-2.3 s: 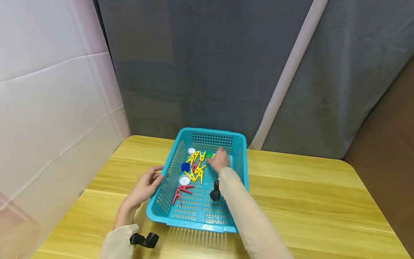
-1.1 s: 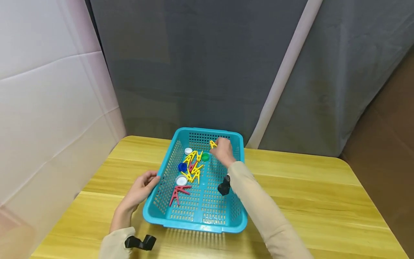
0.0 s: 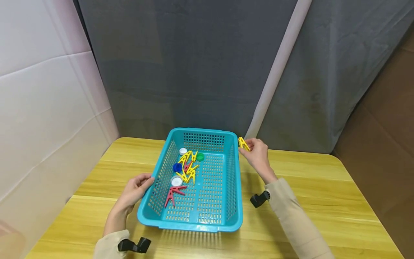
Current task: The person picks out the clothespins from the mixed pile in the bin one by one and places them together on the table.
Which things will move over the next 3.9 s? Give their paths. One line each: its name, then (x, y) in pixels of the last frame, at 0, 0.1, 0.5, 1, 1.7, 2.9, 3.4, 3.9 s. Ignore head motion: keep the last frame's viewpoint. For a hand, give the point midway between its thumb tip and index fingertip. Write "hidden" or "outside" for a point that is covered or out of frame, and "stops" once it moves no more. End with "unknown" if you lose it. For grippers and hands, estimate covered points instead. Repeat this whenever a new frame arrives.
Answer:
yellow clothespin: (243, 143) (247, 146) (253, 154) (251, 163) (251, 168) stops
right hand: (233, 146) (236, 148) (242, 155) (241, 164) (239, 170) (237, 141) (219, 133) (199, 137)

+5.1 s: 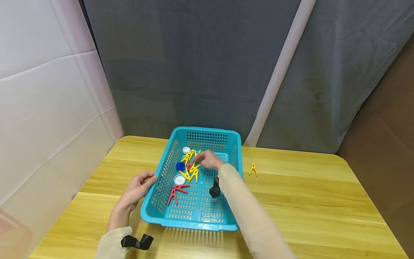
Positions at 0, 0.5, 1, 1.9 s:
yellow clothespin: (193, 168) (194, 169) (197, 168) (201, 154)

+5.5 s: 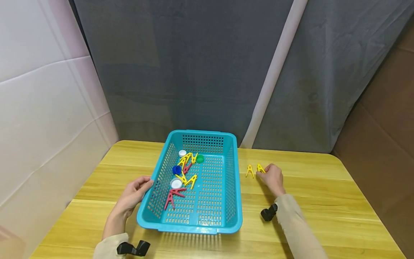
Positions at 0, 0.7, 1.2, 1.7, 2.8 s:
right hand: (252, 172) (251, 174) (250, 157) (233, 141) (188, 146)

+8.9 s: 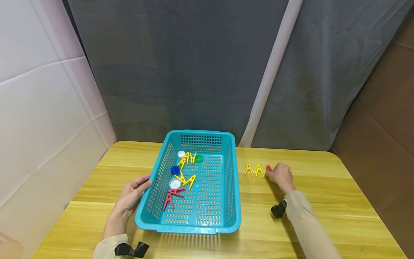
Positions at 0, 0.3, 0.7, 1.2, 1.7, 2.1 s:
right hand: (261, 175) (260, 175) (261, 170) (248, 151) (224, 143) (207, 144)

